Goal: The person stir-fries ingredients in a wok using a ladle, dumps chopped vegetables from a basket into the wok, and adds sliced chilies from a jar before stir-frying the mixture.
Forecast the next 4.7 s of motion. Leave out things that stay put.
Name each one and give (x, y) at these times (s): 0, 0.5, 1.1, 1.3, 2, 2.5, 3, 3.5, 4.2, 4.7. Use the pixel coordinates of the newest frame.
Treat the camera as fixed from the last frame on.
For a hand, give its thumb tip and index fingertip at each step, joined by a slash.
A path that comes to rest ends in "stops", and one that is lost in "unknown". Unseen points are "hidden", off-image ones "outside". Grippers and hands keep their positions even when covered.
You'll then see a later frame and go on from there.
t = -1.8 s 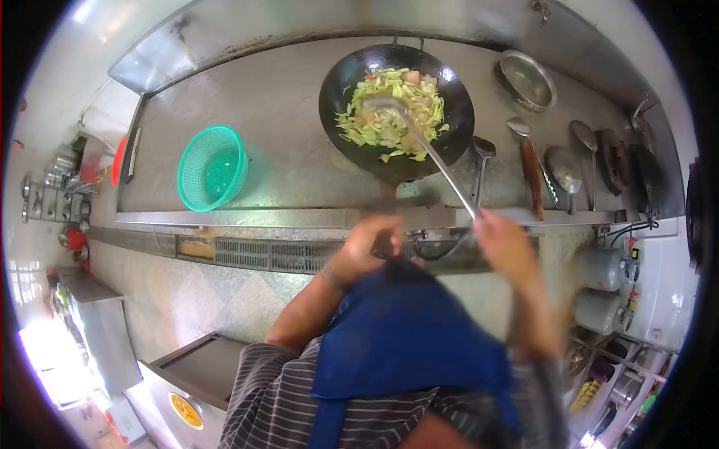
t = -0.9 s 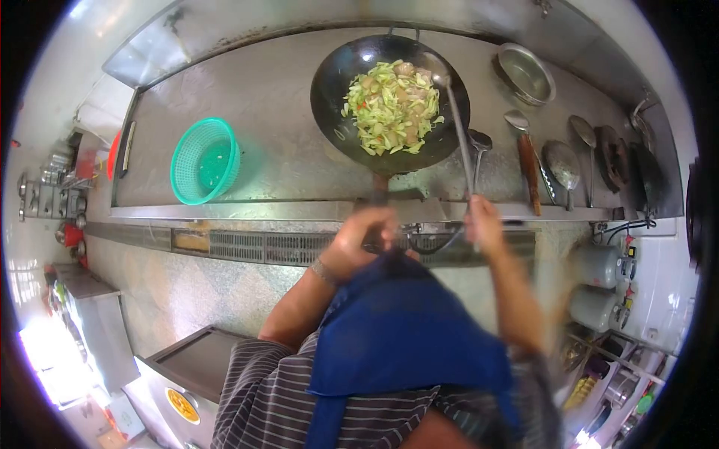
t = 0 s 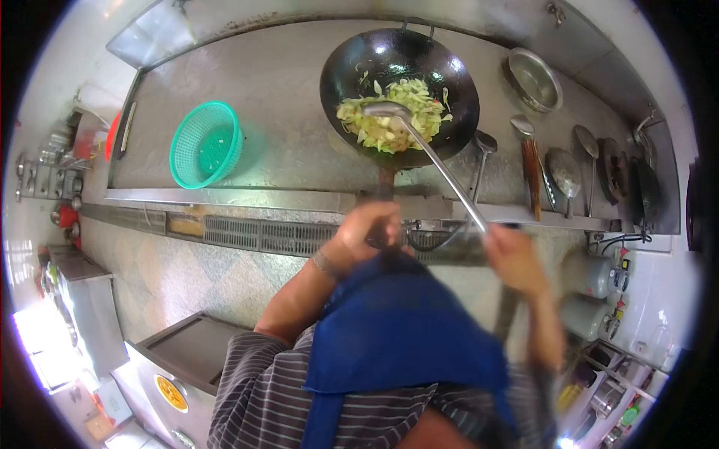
long-handled steel ladle: (433, 155) (456, 173) (462, 158) (455, 161) (450, 150) (408, 143) (446, 213) (446, 145) (465, 179) (426, 155)
left hand: (391, 205)/(397, 208) (393, 205)/(399, 208) (395, 210)/(399, 210) (393, 208)/(398, 210) (390, 205)/(395, 208) (392, 205)/(398, 207) (377, 232)/(383, 225) (376, 246)/(379, 241) (390, 219)/(395, 214) (385, 214)/(390, 211)
right hand: (488, 237)/(487, 225) (508, 248)/(507, 238) (477, 230)/(468, 240) (476, 242)/(464, 248) (479, 216)/(467, 218) (453, 213)/(449, 205) (516, 303)/(507, 290) (484, 236)/(485, 219) (519, 276)/(520, 261) (464, 228)/(464, 212)

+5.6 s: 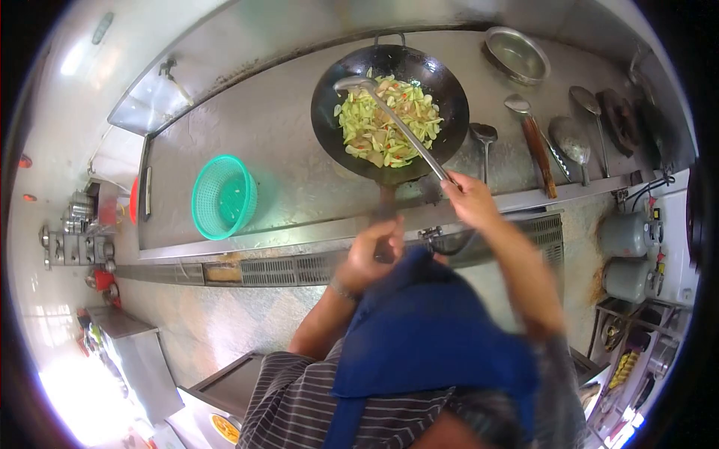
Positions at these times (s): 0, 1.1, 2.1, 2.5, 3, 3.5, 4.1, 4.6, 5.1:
long-handled steel ladle: (402, 126) (452, 202) (449, 162) (428, 174) (421, 191) stops
right hand: (443, 185)/(443, 175) (528, 280)/(525, 267) (476, 249)/(466, 246) (476, 264)/(467, 253) (467, 267)/(459, 259) (462, 263)/(453, 259) stops

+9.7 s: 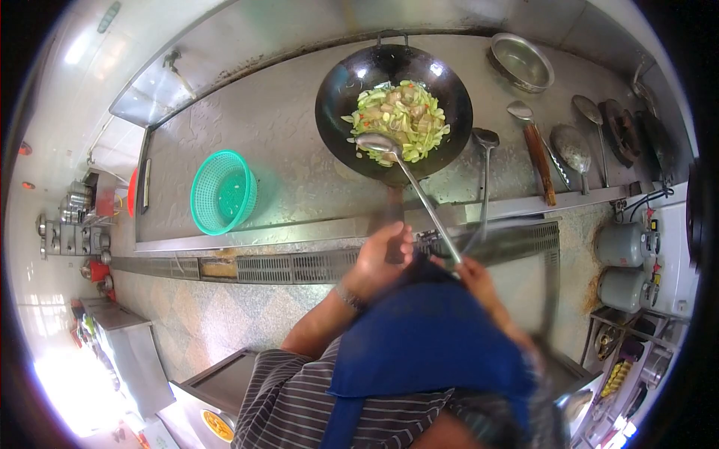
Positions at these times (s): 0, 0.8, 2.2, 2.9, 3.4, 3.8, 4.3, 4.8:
black wok with wooden handle: (394, 114) (394, 115) (394, 114) (387, 127) (392, 114) stops
long-handled steel ladle: (420, 192) (419, 191) (446, 196) (444, 159) (486, 192) (438, 151) (403, 131) (476, 181)
left hand: (398, 224)/(407, 229) (399, 224)/(407, 229) (397, 218)/(409, 219) (390, 259)/(394, 252) (406, 231)/(407, 224) (402, 230)/(404, 224) stops
right hand: (455, 265)/(450, 264) (456, 265)/(451, 265) (501, 276)/(500, 266) (501, 223)/(500, 212) (558, 254)/(557, 238) (491, 209)/(492, 196) (449, 186)/(451, 174) (547, 250)/(547, 229)

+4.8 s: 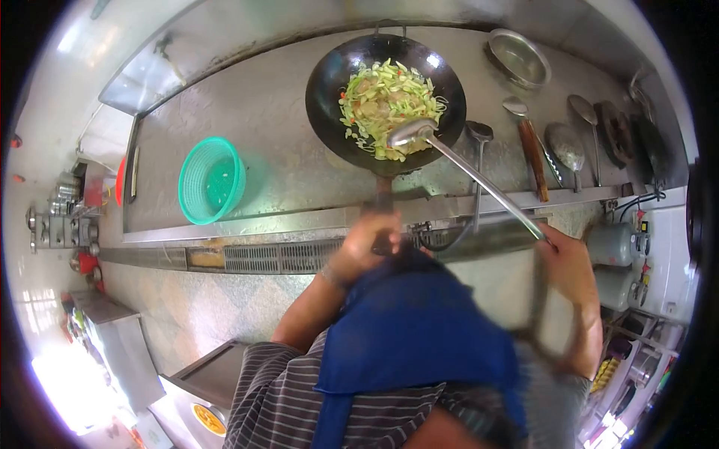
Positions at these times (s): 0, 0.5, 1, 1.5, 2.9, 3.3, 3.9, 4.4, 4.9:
long-handled steel ladle: (472, 174) (433, 143) (462, 155) (458, 131) (448, 189) (424, 151) (405, 139) (468, 188) (445, 159)
right hand: (542, 246)/(542, 225) (478, 203)/(480, 191) (483, 223)/(474, 230) (470, 197)/(463, 210) (512, 271)/(509, 254) (472, 223)/(474, 206) (466, 197)/(463, 183) (540, 263)/(542, 243) (503, 226)/(503, 208)

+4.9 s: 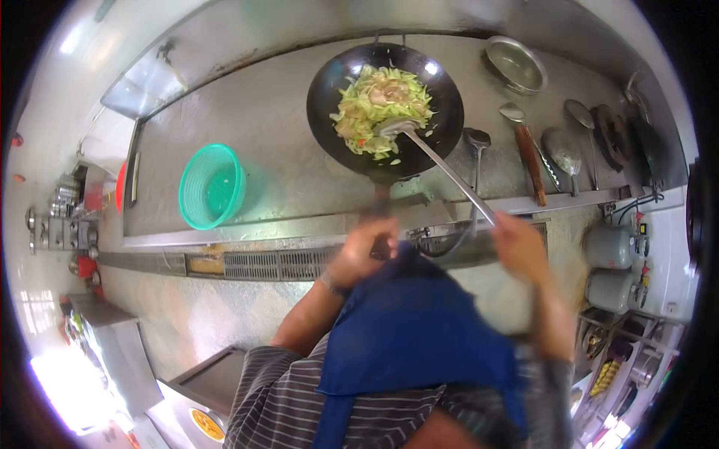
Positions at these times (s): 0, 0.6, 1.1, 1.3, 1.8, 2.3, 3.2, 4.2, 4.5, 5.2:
long-handled steel ladle: (443, 165) (420, 160) (443, 193) (429, 180) (427, 180) (425, 180) (426, 182) (441, 191) (465, 195) (463, 208)
left hand: (392, 225)/(396, 223) (390, 225)/(394, 223) (389, 221)/(395, 221) (389, 222)/(395, 221) (390, 222)/(396, 221) (389, 221)/(395, 220) (389, 220)/(397, 219) (373, 240)/(384, 235) (383, 227)/(391, 222) (371, 241)/(382, 234)
right hand: (501, 229)/(501, 212) (464, 222)/(465, 207) (491, 270)/(494, 253) (468, 254)/(470, 239) unknown

